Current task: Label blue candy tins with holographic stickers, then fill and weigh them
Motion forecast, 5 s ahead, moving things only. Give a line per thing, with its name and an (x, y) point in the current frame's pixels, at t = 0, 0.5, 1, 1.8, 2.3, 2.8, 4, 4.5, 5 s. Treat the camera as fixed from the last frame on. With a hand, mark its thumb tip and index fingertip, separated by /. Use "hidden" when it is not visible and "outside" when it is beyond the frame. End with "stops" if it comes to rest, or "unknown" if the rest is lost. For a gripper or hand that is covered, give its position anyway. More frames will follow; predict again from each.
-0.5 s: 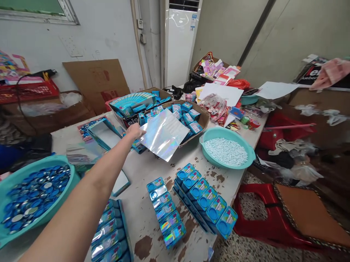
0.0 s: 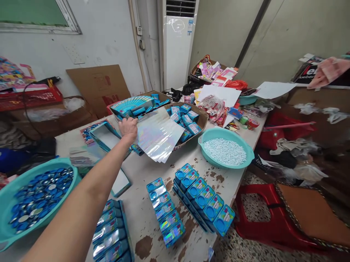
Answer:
holographic sticker sheet: (159, 134) (153, 177) outside hidden hidden outside outside outside outside
left hand: (136, 121)/(139, 123) outside/(58, 258) outside unknown

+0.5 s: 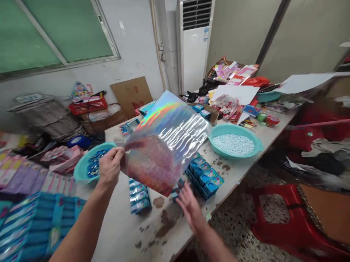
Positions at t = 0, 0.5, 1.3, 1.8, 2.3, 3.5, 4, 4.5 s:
holographic sticker sheet: (164, 142) (187, 254) outside outside outside (177, 240) (176, 241) (171, 246)
left hand: (122, 161)/(124, 165) (159, 247)/(156, 227) outside outside outside (175, 231)/(178, 235) (175, 229)/(177, 234) (167, 235)/(166, 245)
right hand: (185, 200)/(180, 183) (221, 257)/(217, 238) outside outside outside (187, 224)/(184, 219) (187, 247)/(182, 237) (183, 233)/(186, 239)

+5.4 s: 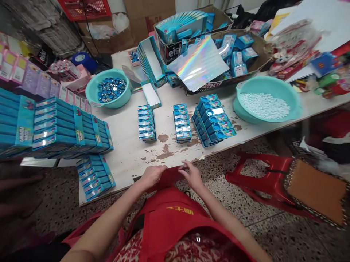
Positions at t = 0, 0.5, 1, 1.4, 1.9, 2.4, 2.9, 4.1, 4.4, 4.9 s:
holographic sticker sheet: (170, 177) (170, 161) (167, 160) (166, 157) (162, 159) (162, 159) (162, 159) (162, 159) (162, 159) (165, 159)
left hand: (160, 172)/(166, 172) (171, 153)/(170, 156) (171, 152)/(170, 157) (172, 150)/(173, 151) (175, 120)/(176, 121) (171, 111)/(173, 108) (172, 111)/(173, 107) (173, 113)/(174, 114) (176, 129)/(175, 127) (169, 153)/(167, 157)
right hand: (180, 169)/(182, 166) (178, 155)/(177, 157) (176, 161)/(174, 155) (179, 154)/(179, 156) (179, 119)/(179, 120) (181, 111)/(181, 111) (182, 111)/(181, 111) (181, 111)/(186, 107) (188, 113)/(186, 105) (173, 160)/(170, 153)

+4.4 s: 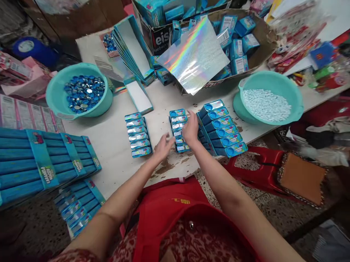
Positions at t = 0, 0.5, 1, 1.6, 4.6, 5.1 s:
holographic sticker sheet: (166, 183) (167, 178) (166, 179) (168, 183) (181, 182) (181, 182)
left hand: (176, 141)/(173, 136) (169, 167)/(168, 173) (169, 167)/(168, 173) (175, 166)/(176, 161) unknown
right hand: (188, 121)/(186, 111) (176, 175)/(172, 168) (174, 175)/(171, 169) (185, 172)/(187, 174) (137, 162)/(139, 161) unknown

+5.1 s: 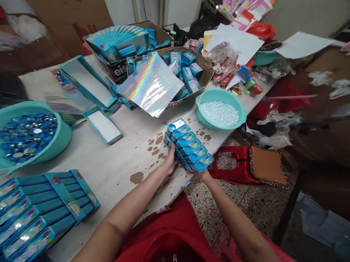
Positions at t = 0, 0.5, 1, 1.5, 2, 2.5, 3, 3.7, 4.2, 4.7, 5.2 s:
holographic sticker sheet: (156, 216) (156, 216) (186, 220) (180, 205) (165, 207) (172, 210) (181, 204) (181, 204) (166, 205) (166, 206) (171, 211)

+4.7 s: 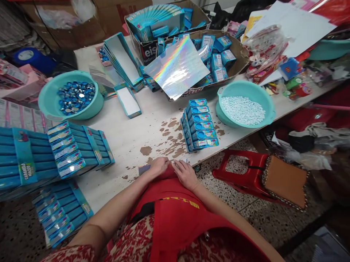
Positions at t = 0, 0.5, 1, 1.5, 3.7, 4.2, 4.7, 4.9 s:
holographic sticker sheet: (164, 172) (167, 169) (185, 168) (185, 168) (185, 168) (167, 168) (160, 170) (160, 171)
left hand: (168, 163)/(168, 166) (181, 164)/(182, 159) (195, 134)/(197, 131) unknown
right hand: (176, 171)/(170, 165) (188, 167)/(189, 170) (208, 132)/(208, 134) (211, 130)/(213, 130) (206, 123)/(209, 120) (193, 146)/(191, 141) (168, 169)/(167, 169) (170, 167)/(171, 169)

